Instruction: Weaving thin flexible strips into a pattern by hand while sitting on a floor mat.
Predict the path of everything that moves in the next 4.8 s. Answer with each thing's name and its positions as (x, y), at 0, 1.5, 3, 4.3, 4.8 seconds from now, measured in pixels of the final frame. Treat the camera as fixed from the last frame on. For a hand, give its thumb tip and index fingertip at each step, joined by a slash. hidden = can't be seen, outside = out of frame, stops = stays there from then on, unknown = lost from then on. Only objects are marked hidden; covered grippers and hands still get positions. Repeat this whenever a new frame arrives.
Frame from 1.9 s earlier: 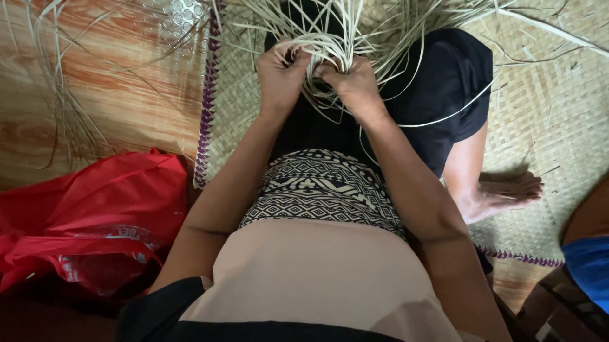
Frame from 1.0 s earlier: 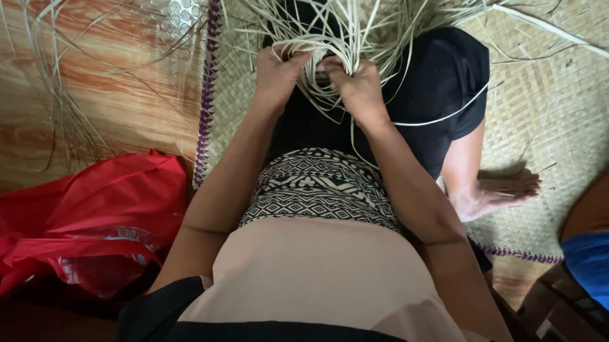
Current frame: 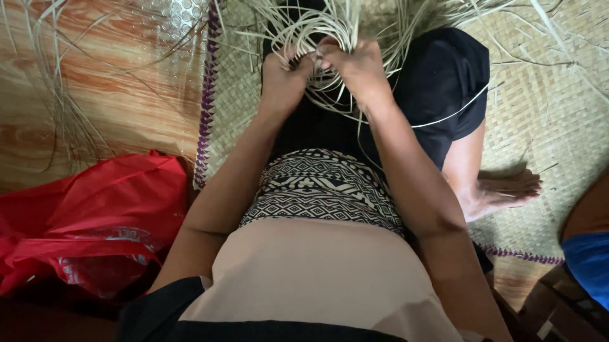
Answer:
partly woven bundle of pale strips: (314, 40) (306, 34) (325, 60) (321, 45) (327, 54)
left hand: (311, 62)/(318, 56) (317, 62)/(321, 49) (311, 70)/(316, 57) (317, 69)/(320, 60) (322, 70)/(322, 58)
right hand: (324, 58)/(319, 58) (308, 41)/(303, 31) (321, 85)/(328, 79) (347, 56)/(335, 43) (342, 74)/(338, 67)

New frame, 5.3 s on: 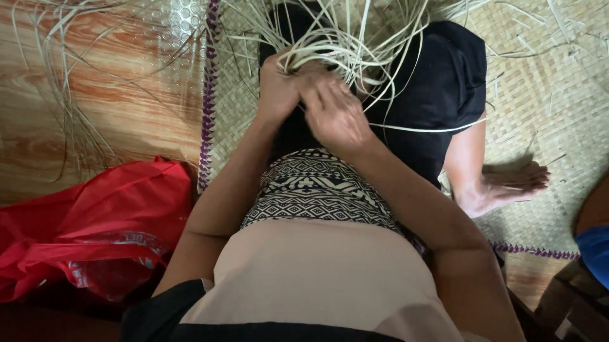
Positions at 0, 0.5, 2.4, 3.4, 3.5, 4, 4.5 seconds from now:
partly woven bundle of pale strips: (328, 55) (325, 61) (289, 61) (280, 59) (277, 59) (266, 59) (271, 58)
left hand: (312, 75)/(315, 61) (310, 70)/(311, 61) outside outside outside (242, 60)/(224, 55) (252, 56)/(250, 52)
right hand: (310, 101)/(305, 81) (320, 102)/(335, 57) (318, 91)/(314, 72) (304, 71)/(303, 65) (303, 72)/(301, 66) (300, 80)/(291, 63) (295, 78)/(289, 65)

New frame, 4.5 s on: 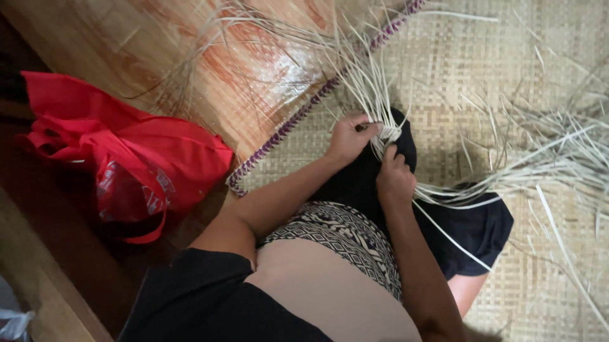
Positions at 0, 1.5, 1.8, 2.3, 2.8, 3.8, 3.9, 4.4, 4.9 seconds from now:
partly woven bundle of pale strips: (387, 135) (420, 154) (422, 155) (423, 155) (425, 153) (397, 153) (394, 157) (410, 157) (401, 166)
left hand: (376, 125)/(376, 122) (414, 156)/(415, 154) (428, 164)/(415, 167) (421, 151)/(418, 152) (421, 149)/(416, 148) (405, 132)/(390, 142) (412, 114)/(401, 129) (444, 65)/(428, 44) (426, 201)/(434, 193)
right hand: (392, 157)/(395, 147) (413, 167)/(423, 175) (414, 167)/(419, 170) (417, 170)/(422, 166) (418, 168)/(425, 168) (408, 190)/(413, 174) (402, 191)/(405, 177) (413, 194)/(416, 184) (432, 249)/(432, 241)

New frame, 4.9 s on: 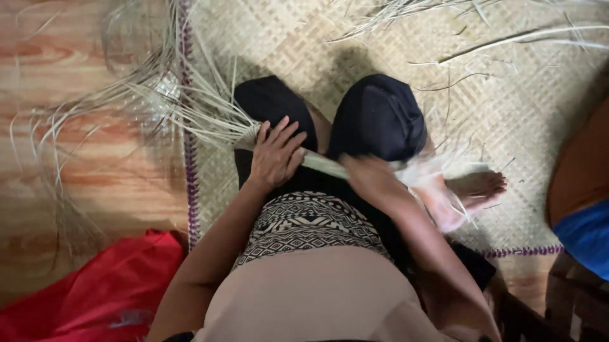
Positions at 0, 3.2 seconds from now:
partly woven bundle of pale strips: (262, 138) (269, 127)
left hand: (303, 148)/(305, 133) (136, 96)/(144, 95)
right hand: (349, 173)/(347, 166) (460, 40)/(481, 5)

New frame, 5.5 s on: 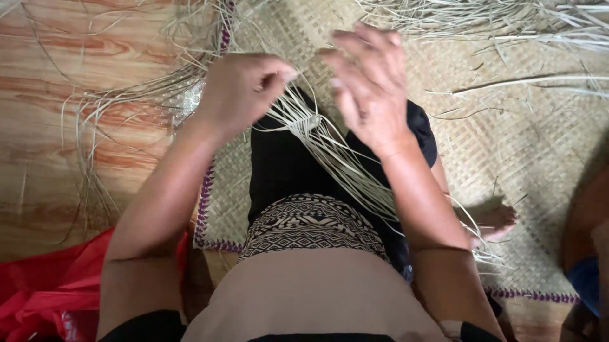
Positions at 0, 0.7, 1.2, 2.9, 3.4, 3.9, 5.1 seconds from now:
single long pale strip: (301, 75) (294, 47) (224, 39) hidden hidden (228, 60) (298, 74)
left hand: (275, 64)/(287, 71) (186, 69)/(203, 64) (58, 75)/(65, 74) (18, 89)/(18, 84) unknown
right hand: (337, 75)/(323, 59) (384, 43)/(372, 47) (376, 68)/(364, 67) unknown

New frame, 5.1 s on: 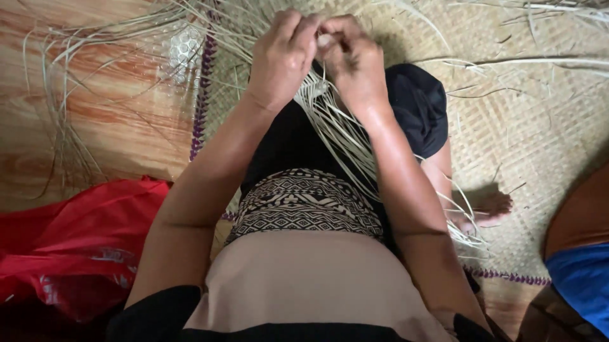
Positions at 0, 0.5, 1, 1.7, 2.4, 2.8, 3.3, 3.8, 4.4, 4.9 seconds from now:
partly woven bundle of pale strips: (313, 90) (313, 90) (313, 90) (309, 104) (304, 109) (311, 109) (320, 109) (317, 108) (312, 109) (284, 100)
single long pale strip: (324, 40) (329, 51) (243, 79) (308, 97) (303, 105) (317, 103) (341, 89) (338, 105) (322, 95) (298, 83)
left hand: (307, 31)/(312, 17) (322, 54)/(319, 55) (61, 66)/(63, 65) (290, 102)/(291, 97) (286, 111)/(284, 110) (292, 116)/(291, 118) (299, 113)/(299, 117) (302, 117)/(302, 121) (294, 108)/(295, 112) (265, 103)/(265, 104)
right hand: (330, 46)/(324, 33) (339, 54)/(333, 56) (342, 83)/(337, 85) (329, 95)/(319, 93) (325, 103)/(315, 103) (336, 94)/(325, 88) (423, 38)/(419, 36) (423, 77)/(431, 76) (357, 79)/(347, 80) (323, 80)/(317, 79)

